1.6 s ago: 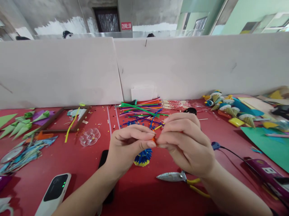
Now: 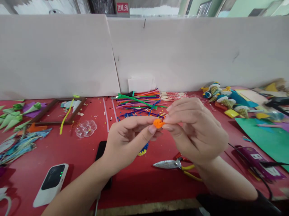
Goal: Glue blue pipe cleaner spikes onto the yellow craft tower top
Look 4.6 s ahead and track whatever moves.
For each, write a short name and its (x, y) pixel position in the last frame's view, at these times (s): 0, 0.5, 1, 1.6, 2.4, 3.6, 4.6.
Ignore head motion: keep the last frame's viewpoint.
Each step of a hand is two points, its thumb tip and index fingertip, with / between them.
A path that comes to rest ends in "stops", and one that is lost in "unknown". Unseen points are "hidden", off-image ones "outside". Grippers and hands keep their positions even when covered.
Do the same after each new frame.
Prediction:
short orange pipe cleaner: (158, 124) (159, 127) (162, 130) (155, 170) (151, 168) (152, 155) (152, 165)
left hand: (165, 128)/(159, 124) (164, 128)/(162, 126) (161, 136)/(154, 141) (148, 174)/(154, 179) (148, 174)/(144, 178) (151, 161)/(147, 168) (152, 166)/(146, 160)
right hand: (163, 122)/(163, 129) (163, 122)/(164, 131) (175, 117)/(175, 127) (159, 179)/(153, 175) (158, 167)/(156, 173) (158, 148)/(157, 155) (158, 160)/(153, 164)

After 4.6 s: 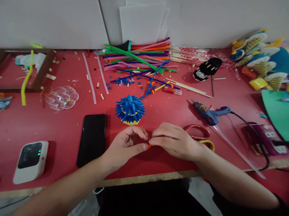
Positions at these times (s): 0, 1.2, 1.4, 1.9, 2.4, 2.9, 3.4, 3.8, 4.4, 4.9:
short orange pipe cleaner: (149, 146) (146, 141) (150, 146) (150, 146) (149, 145) (148, 144) (150, 145) (148, 142) (152, 145) (151, 147)
left hand: (149, 147)/(142, 141) (144, 140)/(141, 146) (145, 147)/(146, 153) (146, 146)/(146, 151) (142, 144)/(147, 149) (141, 144)/(145, 150) (143, 145)/(146, 152) (141, 141)/(145, 148) (145, 148)/(147, 154) (145, 148)/(147, 155)
right hand: (156, 141)/(150, 144) (152, 146)/(148, 147) (156, 145)/(151, 148) (157, 146)/(151, 149) (154, 148)/(152, 152) (154, 145)/(151, 149) (152, 149)/(151, 149) (155, 146)/(148, 148) (155, 139)/(152, 142) (152, 146)/(152, 147)

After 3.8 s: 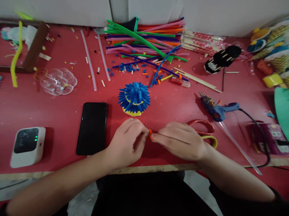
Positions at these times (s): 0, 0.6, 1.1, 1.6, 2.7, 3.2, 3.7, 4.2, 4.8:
short orange pipe cleaner: (150, 133) (155, 137) (153, 138) (152, 136) (151, 139) (157, 140) (155, 142) (157, 156) (156, 158)
left hand: (144, 133)/(147, 139) (147, 139)/(149, 145) (147, 139)/(149, 147) (145, 135)/(148, 141) (147, 140)/(149, 146) (160, 142)/(152, 147) (163, 143)/(151, 148) (165, 159)/(156, 160) (161, 162)/(152, 165)
right hand: (158, 138)/(151, 139) (159, 131)/(155, 134) (155, 138)/(155, 139) (153, 141)/(155, 144) (153, 141)/(154, 142) (157, 136)/(157, 140) (159, 145)/(157, 145) (159, 165)/(156, 156) (163, 159)/(155, 158)

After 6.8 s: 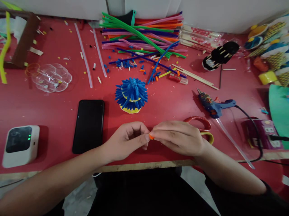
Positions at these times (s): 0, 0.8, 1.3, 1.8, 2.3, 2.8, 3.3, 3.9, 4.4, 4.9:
short orange pipe cleaner: (151, 137) (153, 135) (153, 135) (155, 131) (159, 146) (158, 150) (153, 141) (153, 139) (153, 138) (154, 136)
left hand: (154, 138)/(147, 142) (158, 136)/(149, 139) (154, 136)/(151, 138) (155, 136)/(155, 136) (158, 151)/(157, 147) (161, 155)/(158, 147) (162, 149)/(159, 142) (162, 145)/(158, 144) (161, 144)/(148, 138) (159, 139)/(153, 135)
right hand: (158, 139)/(150, 137) (152, 137)/(150, 136) (152, 138)/(152, 136) (155, 133)/(155, 133) (159, 150)/(156, 146) (158, 153)/(156, 150) (158, 141)/(151, 138) (160, 142)/(154, 143) (159, 143)/(154, 146) (157, 140)/(152, 142)

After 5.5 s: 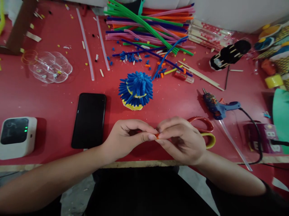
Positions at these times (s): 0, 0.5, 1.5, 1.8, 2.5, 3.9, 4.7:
short orange pipe cleaner: (157, 136) (158, 140) (155, 134) (157, 134) (159, 132) (153, 125) (152, 125)
left hand: (158, 139)/(160, 134) (162, 143)/(161, 139) (157, 138)/(148, 124) (159, 136)/(153, 128) (160, 133)/(153, 124) (158, 131)/(149, 123) (156, 130)/(153, 124)
right hand: (157, 139)/(159, 140) (157, 143)/(162, 143) (158, 136)/(152, 135) (161, 132)/(154, 133) (162, 130)/(155, 132) (176, 116)/(182, 123) (181, 106)/(181, 107)

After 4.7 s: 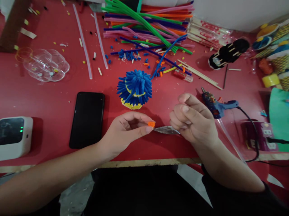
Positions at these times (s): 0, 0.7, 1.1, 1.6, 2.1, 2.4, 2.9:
short orange pipe cleaner: (151, 124) (154, 127) (154, 130) (154, 129) (155, 129) (152, 112) (144, 78)
left hand: (156, 129)/(152, 123) (155, 127)/(149, 114) (158, 131)/(149, 121) (159, 139)/(145, 128) (158, 129)/(145, 126) (154, 128)/(138, 126) (149, 118)/(139, 121)
right hand: (180, 105)/(181, 105) (152, 129)/(151, 126) (151, 132)/(149, 127) (151, 136)/(148, 133) (153, 132)/(150, 130) (151, 129)/(146, 127) (141, 81)/(138, 77)

